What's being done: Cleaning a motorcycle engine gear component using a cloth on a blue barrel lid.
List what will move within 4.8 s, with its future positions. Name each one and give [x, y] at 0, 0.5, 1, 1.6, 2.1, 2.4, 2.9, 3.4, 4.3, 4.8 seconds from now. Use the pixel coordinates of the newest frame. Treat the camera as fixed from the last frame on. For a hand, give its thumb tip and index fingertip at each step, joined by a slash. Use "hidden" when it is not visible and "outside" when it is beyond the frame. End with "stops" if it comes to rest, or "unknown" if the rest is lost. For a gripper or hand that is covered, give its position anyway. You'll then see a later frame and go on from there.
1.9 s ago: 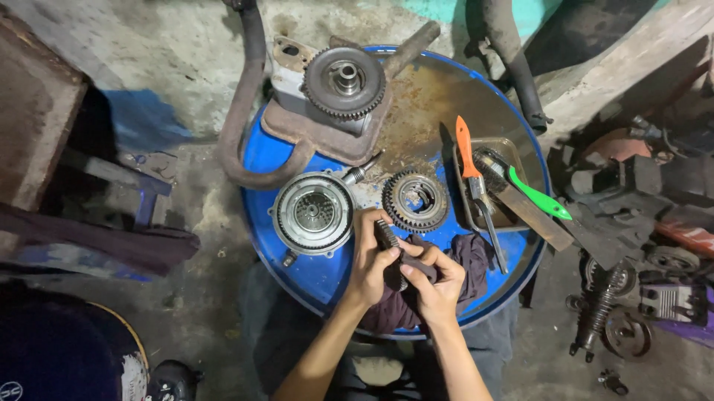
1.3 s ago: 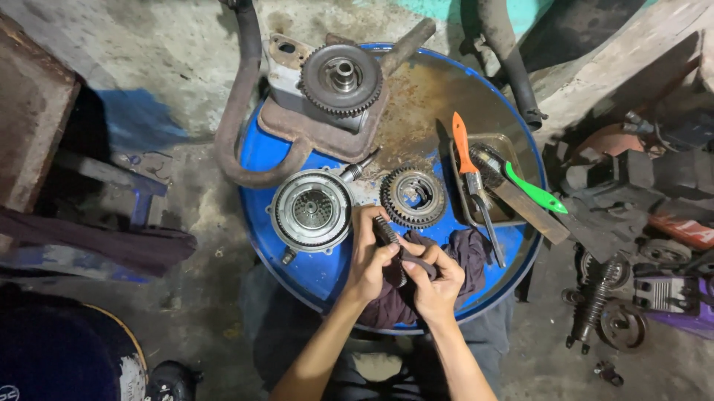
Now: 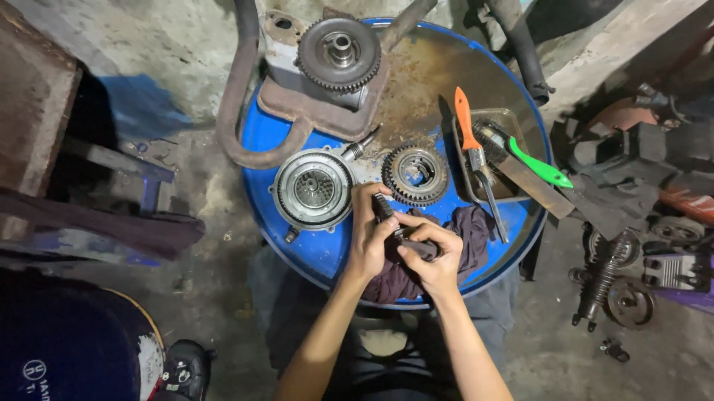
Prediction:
dark steel gear: [384, 213] [384, 212] [391, 211] [389, 217] [389, 222] stops
left hand: [396, 218]/[388, 195] [393, 219]/[389, 192] [401, 221]/[395, 191] [407, 246]/[394, 181] [399, 251]/[392, 192] [400, 247]/[391, 190] [409, 246]/[391, 190] [405, 246]/[389, 191] [402, 253]/[393, 191] [400, 256]/[392, 193]
right hand: [395, 246]/[409, 249] [399, 240]/[408, 245] [404, 243]/[409, 244] [405, 248]/[415, 228] [409, 258]/[414, 247] [410, 255]/[411, 250] [425, 265]/[408, 254] [408, 251]/[412, 250] [412, 248]/[414, 243] [416, 246]/[416, 247]

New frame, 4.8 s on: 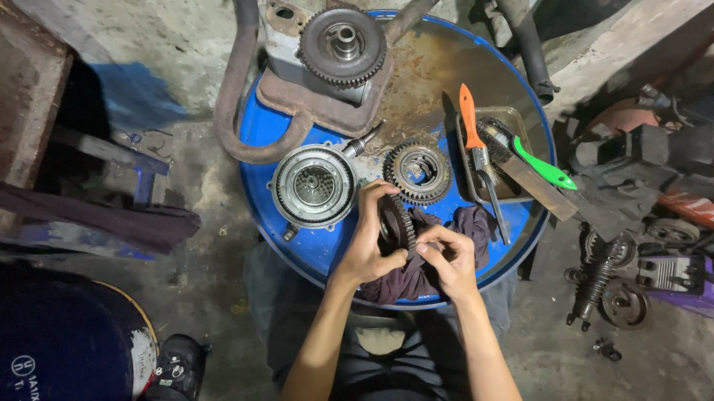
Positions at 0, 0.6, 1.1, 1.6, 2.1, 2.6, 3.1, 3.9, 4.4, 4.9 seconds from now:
left hand: [403, 256]/[397, 192] [413, 257]/[398, 192] [421, 254]/[394, 196] [415, 242]/[397, 191] [417, 243]/[398, 189] [420, 242]/[398, 188] [414, 227]/[397, 182] [411, 252]/[396, 184] [418, 251]/[396, 183] [419, 257]/[398, 185]
right hand: [419, 246]/[419, 247] [423, 235]/[421, 233] [443, 228]/[436, 222] [442, 226]/[427, 219] [437, 234]/[442, 226] [420, 241]/[431, 246] [430, 246]/[459, 229] [456, 263]/[441, 237] [429, 239]/[442, 236] [426, 241]/[435, 236]

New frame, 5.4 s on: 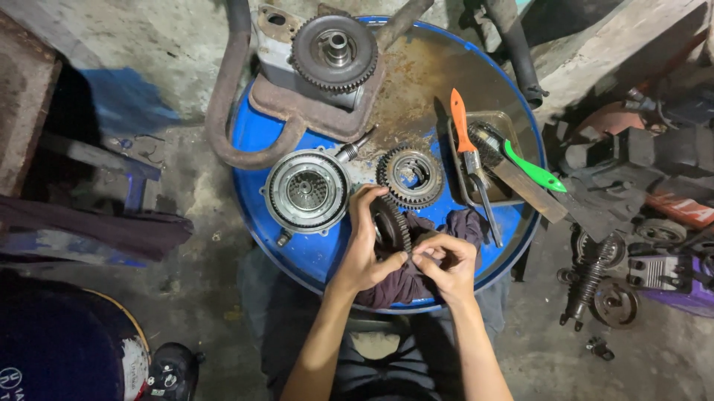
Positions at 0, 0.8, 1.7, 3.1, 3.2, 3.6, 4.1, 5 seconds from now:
right hand: [410, 255]/[416, 251] [413, 251]/[418, 242] [413, 247]/[414, 241] [419, 254]/[433, 245] [415, 256]/[431, 247] [415, 251]/[429, 237] [420, 246]/[443, 239] [416, 251]/[451, 240]

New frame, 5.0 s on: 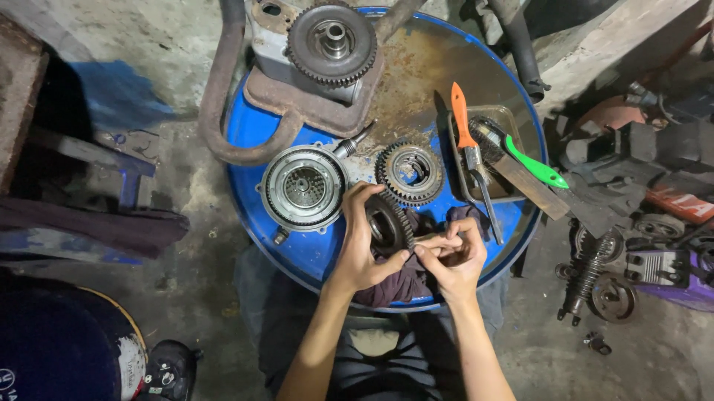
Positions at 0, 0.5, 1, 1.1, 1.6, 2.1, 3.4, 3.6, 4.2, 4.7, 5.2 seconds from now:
left hand: [409, 256]/[383, 188] [404, 255]/[381, 191] [406, 258]/[384, 190] [405, 258]/[384, 189] [405, 255]/[382, 192] [412, 259]/[383, 192] [417, 252]/[387, 189] [419, 249]/[389, 189] [423, 251]/[387, 193] [418, 249]/[385, 189] [413, 246]/[385, 192]
right hand: [417, 250]/[452, 239] [418, 246]/[447, 236] [418, 246]/[443, 239] [417, 246]/[442, 239] [419, 242]/[451, 239] [422, 235]/[453, 234] [424, 239]/[458, 229] [426, 237]/[459, 229] [426, 229]/[459, 228] [429, 241]/[464, 237] [425, 238]/[459, 234]

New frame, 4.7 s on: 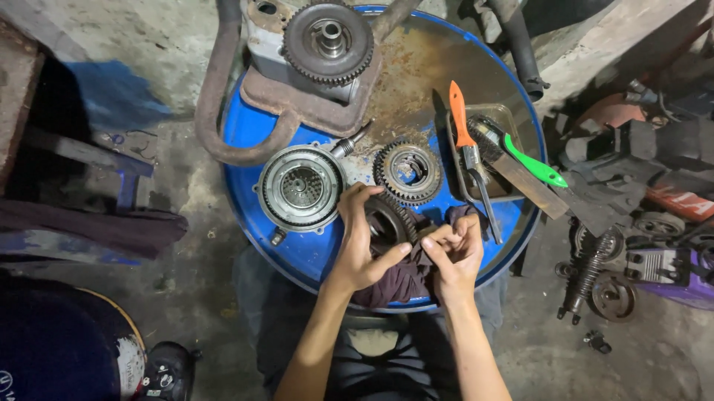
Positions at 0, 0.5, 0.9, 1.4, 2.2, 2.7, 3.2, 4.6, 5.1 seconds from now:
left hand: [415, 249]/[382, 189] [410, 246]/[382, 192] [411, 248]/[381, 195] [413, 249]/[377, 199] [412, 246]/[382, 201] [413, 247]/[379, 201] [417, 252]/[380, 204] [406, 246]/[381, 198] [409, 246]/[381, 198]
right hand: [426, 241]/[462, 236] [422, 237]/[457, 233] [422, 232]/[458, 230] [428, 226]/[462, 233] [424, 235]/[460, 235] [423, 232]/[460, 231] [431, 225]/[462, 229] [425, 235]/[459, 235] [425, 235]/[458, 235]

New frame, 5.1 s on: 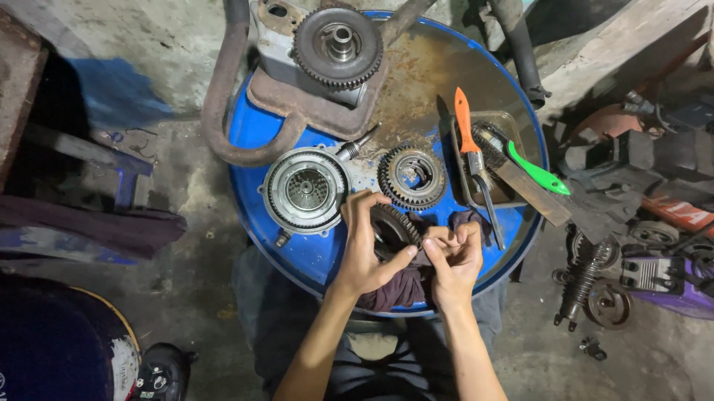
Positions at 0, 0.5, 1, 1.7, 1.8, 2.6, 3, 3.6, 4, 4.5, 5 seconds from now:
left hand: [417, 250]/[389, 201] [417, 253]/[389, 207] [419, 250]/[392, 210] [422, 252]/[392, 208] [422, 252]/[392, 209] [425, 252]/[397, 211] [416, 246]/[393, 206] [419, 250]/[396, 201] [428, 262]/[400, 190] [422, 260]/[391, 186] [424, 263]/[406, 193]
right hand: [430, 239]/[463, 240] [434, 239]/[459, 241] [432, 241]/[451, 248] [431, 240]/[450, 244] [432, 241]/[450, 243] [442, 226]/[455, 239] [435, 244]/[461, 238] [434, 245]/[472, 247] [431, 237]/[475, 238] [426, 238]/[447, 221] [423, 247]/[430, 240]

